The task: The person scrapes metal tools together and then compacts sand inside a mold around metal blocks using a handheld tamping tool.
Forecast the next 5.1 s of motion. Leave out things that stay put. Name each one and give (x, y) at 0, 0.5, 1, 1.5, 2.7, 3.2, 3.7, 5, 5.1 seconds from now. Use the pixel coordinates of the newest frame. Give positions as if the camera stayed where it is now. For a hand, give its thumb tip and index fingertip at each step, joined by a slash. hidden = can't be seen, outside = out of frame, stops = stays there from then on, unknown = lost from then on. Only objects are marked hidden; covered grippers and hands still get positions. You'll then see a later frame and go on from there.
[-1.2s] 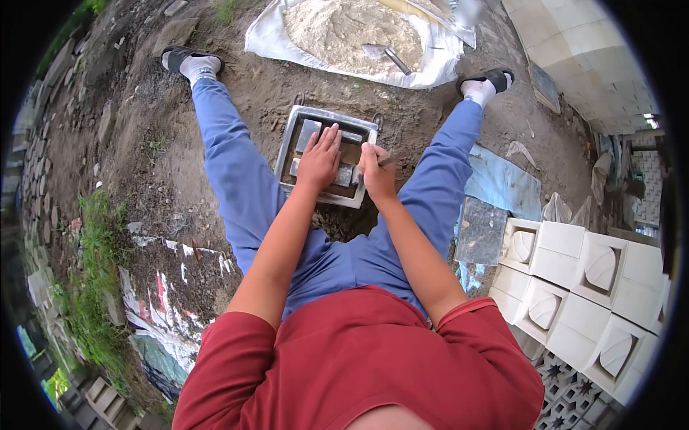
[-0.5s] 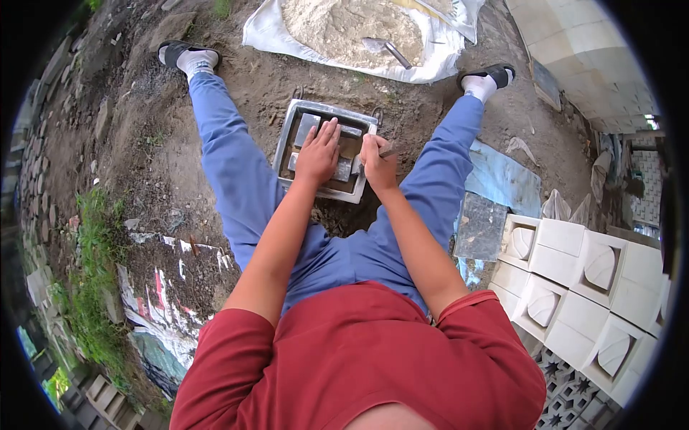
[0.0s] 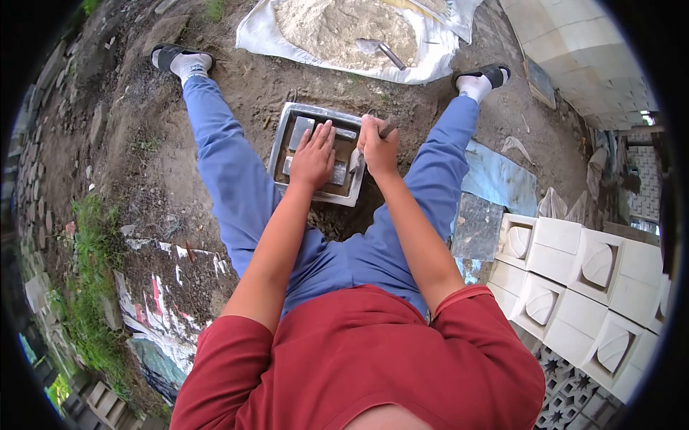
wooden-handled metal tamping tool: (382, 131) (383, 140) (390, 132) (381, 143) (369, 129) (368, 147) (364, 163) (382, 166) (369, 173)
right hand: (366, 116)/(367, 138) (370, 122)/(364, 144) (378, 117)/(373, 140) (366, 124)/(364, 147) (354, 116)/(352, 136) (352, 133)/(351, 155) (347, 145)/(347, 167) (363, 147)/(364, 171) (350, 157)/(352, 178)

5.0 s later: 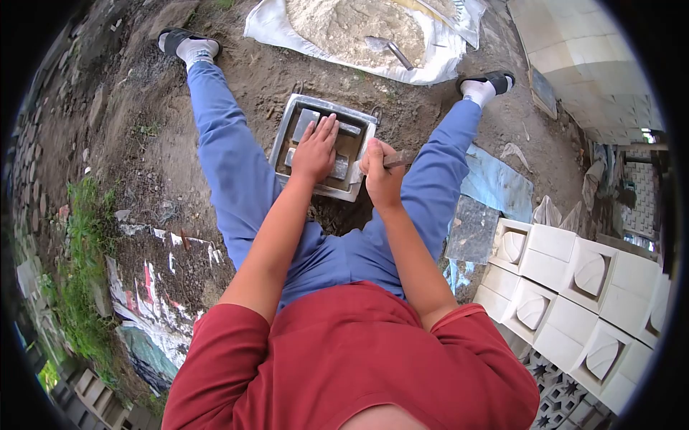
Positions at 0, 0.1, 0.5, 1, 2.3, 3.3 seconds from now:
wooden-handled metal tamping tool: (388, 162) (373, 169) (379, 166) (373, 172) (391, 138) (392, 117)
right hand: (370, 142)/(369, 166) (355, 152)/(355, 173) (364, 145)/(360, 168) (361, 152)/(356, 172) (378, 120)/(374, 142) (380, 101)/(374, 123)

